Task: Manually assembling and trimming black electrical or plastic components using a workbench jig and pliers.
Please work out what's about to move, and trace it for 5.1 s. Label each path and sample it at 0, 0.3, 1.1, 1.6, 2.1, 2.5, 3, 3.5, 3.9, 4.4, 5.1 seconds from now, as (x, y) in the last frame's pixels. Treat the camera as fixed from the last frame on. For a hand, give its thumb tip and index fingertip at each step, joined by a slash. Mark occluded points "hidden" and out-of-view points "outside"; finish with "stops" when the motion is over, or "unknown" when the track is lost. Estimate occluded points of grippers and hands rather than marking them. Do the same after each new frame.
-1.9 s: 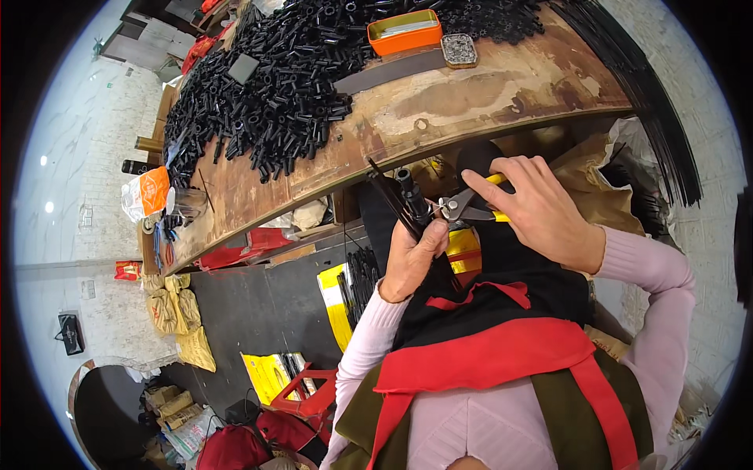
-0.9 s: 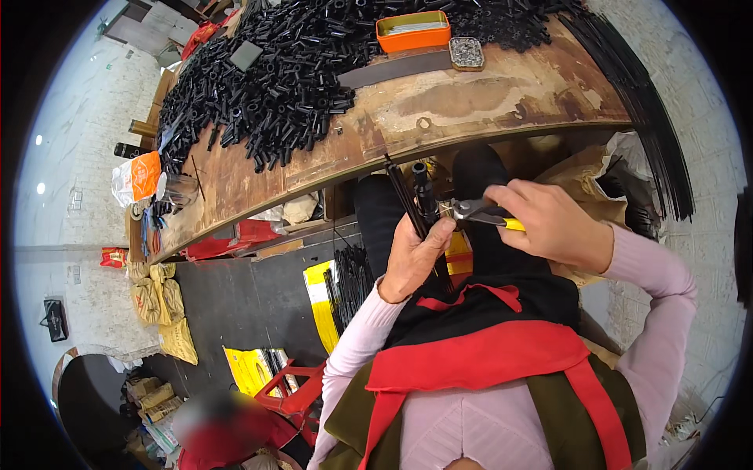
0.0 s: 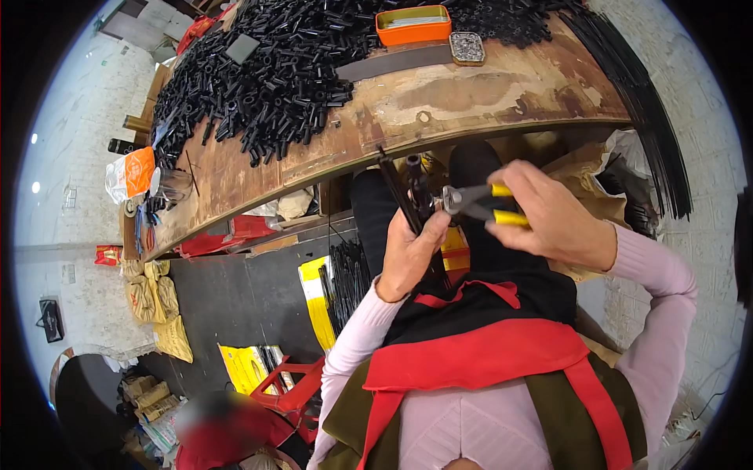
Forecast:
yellow-handled end-cutting pliers: (494, 204) (501, 239) (489, 214) (491, 226) (485, 224) (484, 96) (458, 37) (484, 19) (485, 103) (522, 218) (506, 229)
bundle of black umbrella ribs with runner: (421, 227) (422, 229) (417, 219) (417, 226) (418, 220) (403, 196) (409, 188) (418, 230) (402, 242) (435, 236) (433, 237)
left hand: (445, 217)/(442, 210) (450, 225)/(451, 189) (446, 220)/(451, 197) (448, 229)/(446, 212) (448, 224)/(443, 211) (411, 171)/(416, 155) (421, 168)/(427, 163) (433, 208)/(438, 198) (414, 222)/(420, 203) (426, 221)/(463, 190) (431, 224)/(453, 185)
right hand: (498, 223)/(497, 192) (498, 269)/(494, 248) (507, 229)/(505, 203) (491, 244)/(484, 229) (480, 242)/(486, 255) (488, 111)/(484, 99) (470, 50)/(471, 46) (461, 27)/(465, 31) (462, 115)/(457, 116) (469, 223)/(473, 211) (473, 223)/(473, 212)

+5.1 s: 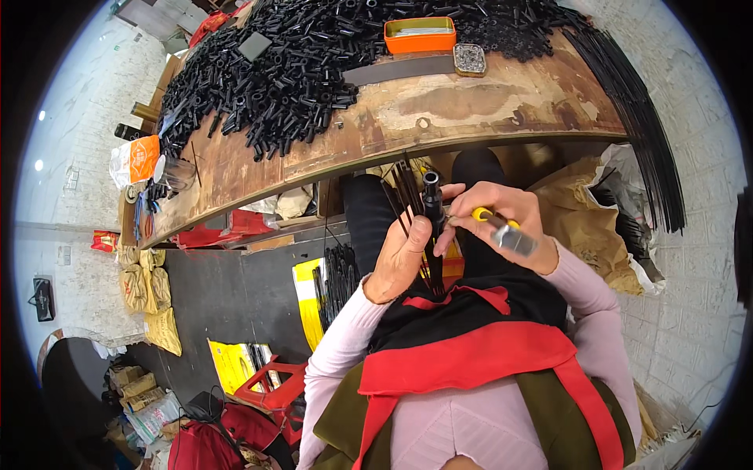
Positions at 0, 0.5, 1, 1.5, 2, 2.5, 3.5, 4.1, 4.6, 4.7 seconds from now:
yellow-handled end-cutting pliers: (494, 222) (487, 214) (472, 212) (484, 236) (476, 233) (480, 211) (489, 112) stops
bundle of black umbrella ribs with runner: (426, 235) (415, 235) (413, 232) (409, 233) (403, 227) (407, 220) (509, 208) (444, 227) stops
left hand: (424, 220)/(449, 187) (415, 220)/(445, 191) (409, 213)/(444, 194) (389, 212)/(438, 203) (384, 214)/(430, 207) (397, 201)/(436, 205) (386, 213)/(407, 205) (440, 216)/(438, 191) (441, 218)/(430, 213) (444, 216)/(432, 213)
right hand: (465, 223)/(466, 212) (450, 224)/(452, 214) (449, 217)/(451, 205) (478, 246)/(481, 247) (465, 243)/(491, 262) (481, 232)/(480, 222) (573, 220)/(598, 190) (446, 222)/(452, 206) (441, 225)/(459, 208) (444, 220)/(464, 206)

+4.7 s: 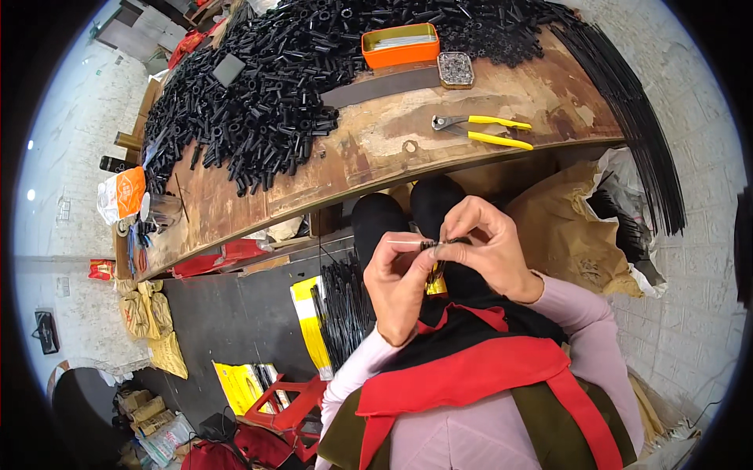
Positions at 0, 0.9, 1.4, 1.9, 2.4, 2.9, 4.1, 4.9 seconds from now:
bundle of black umbrella ribs with runner: (434, 261) (435, 224) (439, 228) (450, 261) (446, 290) (443, 295) (469, 286) (397, 254)
small black plastic notch cap: hidden hidden hidden (471, 202) (477, 239) (466, 243) (497, 247) (350, 199)
left hand: (437, 253)/(424, 250) (432, 209)/(419, 208) (449, 217)/(439, 212) (477, 248)/(482, 207) (466, 273)/(469, 239) (461, 268)/(465, 246) (482, 258)/(479, 241) (367, 221)/(344, 185)
right hand: (437, 259)/(458, 243) (501, 96)/(501, 90) (490, 80)/(490, 70) (488, 199)/(465, 195) (485, 239)/(476, 227) (481, 244)/(475, 235) (499, 264)/(504, 237) (394, 245)/(394, 243)

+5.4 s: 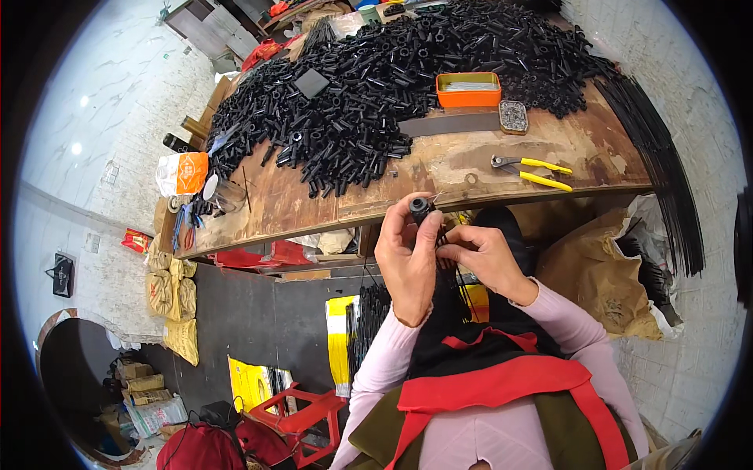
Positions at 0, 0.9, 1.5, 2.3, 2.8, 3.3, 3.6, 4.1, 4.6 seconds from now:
yellow-handled end-cutting pliers: (529, 169) (528, 170) (525, 247) (509, 253) (501, 254) (498, 257) (511, 275) (527, 264) (530, 272)
bundle of black umbrella ribs with runner: (451, 263) (441, 234) (449, 277) (453, 293) (457, 293) (456, 298) (457, 300) (472, 285) (476, 279)
small black plastic notch cap: (419, 208) (417, 195) (421, 240) (435, 261) (441, 260) (444, 267) (447, 278) (459, 253) (466, 250)
left hand: (429, 214)/(423, 195) (421, 188)/(425, 176) (452, 246)/(447, 227) (465, 270)/(462, 228) (470, 271)/(470, 230) (468, 279)/(468, 233) (475, 293)/(470, 242) (484, 265)/(489, 236) (487, 264)/(496, 240)
right hand: (442, 251)/(440, 250) (539, 181)/(540, 154) (524, 255)/(507, 226) (520, 252)/(501, 223) (504, 255)/(485, 218) (502, 257)/(483, 221) (522, 285)/(505, 254) (534, 283)/(525, 254) (538, 300)/(526, 278)

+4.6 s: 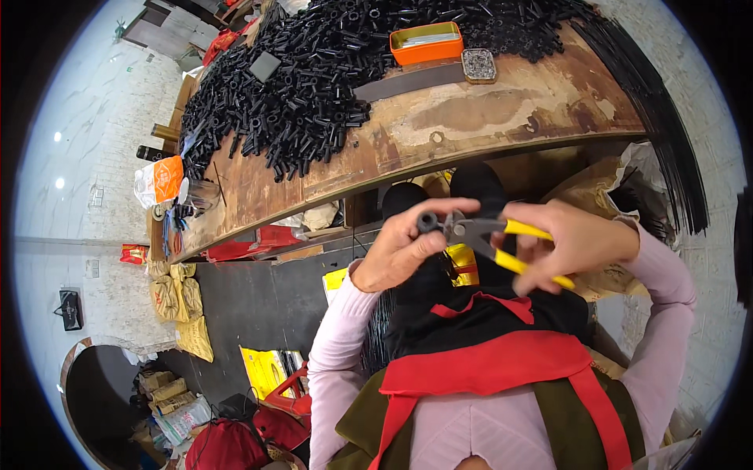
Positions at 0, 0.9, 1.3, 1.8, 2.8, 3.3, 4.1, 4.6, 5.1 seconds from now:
yellow-handled end-cutting pliers: (504, 243) (495, 222) (496, 233) (504, 212) (486, 46) (497, 42) (505, 49) (477, 61) (502, 37)
bundle of black umbrella ribs with runner: (442, 254) (439, 252) (435, 256) (433, 240) (430, 230) (422, 268) (425, 242) (425, 218) (425, 243)
small black plastic notch cap: (427, 222) (422, 220) (425, 224) (424, 213) (428, 205) (417, 236) (422, 205) (427, 188) (428, 206)
left hand: (449, 239)/(465, 206) (443, 231)/(453, 203) (449, 239)/(447, 225) (441, 231)/(438, 223) (430, 210)/(447, 179) (412, 247)/(439, 196) (416, 207)/(445, 181) (423, 188)/(451, 175) (421, 210)/(454, 190)
right hand: (518, 273)/(504, 247) (507, 236)/(497, 210) (499, 249)/(509, 245) (500, 219)/(506, 203) (485, 61)/(488, 61) (484, 53)/(489, 56) (491, 65)/(495, 68) (486, 65)/(486, 59) (481, 45)/(484, 52)

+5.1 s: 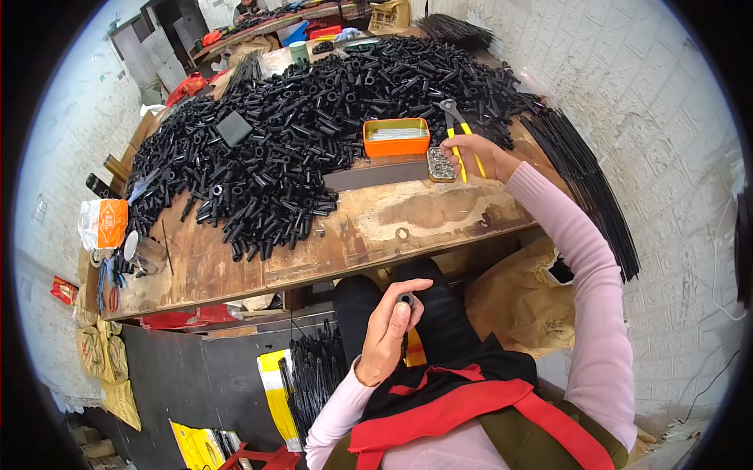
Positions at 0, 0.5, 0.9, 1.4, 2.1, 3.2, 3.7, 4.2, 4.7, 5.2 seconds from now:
yellow-handled end-cutting pliers: (460, 137) (476, 252) (481, 286) (477, 287) (473, 296) (467, 292) (469, 316) (473, 320) (494, 322) (522, 181)
bundle of black umbrella ribs with runner: (405, 334) (415, 348) (430, 355) (429, 353) (421, 355) (419, 353) (412, 341) (413, 345) (426, 352) (200, 400)
small black plastic notch cap: (406, 301) (412, 306) (424, 312) (428, 308) (421, 313) (425, 314) (406, 301) (406, 310) (431, 319) hidden
left hand: (405, 306)/(425, 285) (414, 311)/(425, 283) (424, 320)/(437, 281) (431, 316)/(437, 276) (422, 323)/(432, 277) (417, 316)/(435, 272) (395, 306)/(423, 303) (401, 316)/(416, 315) (427, 325)/(443, 322) (70, 306)/(93, 338)
right hand: (440, 145)/(442, 151) (452, 270)/(447, 274) (451, 306)/(446, 301) (447, 303)/(440, 302) (441, 322)/(442, 313) (442, 323)/(437, 304) (462, 329)/(451, 318) (462, 333)/(484, 341) (487, 338)/(483, 328) (522, 186)/(523, 171)

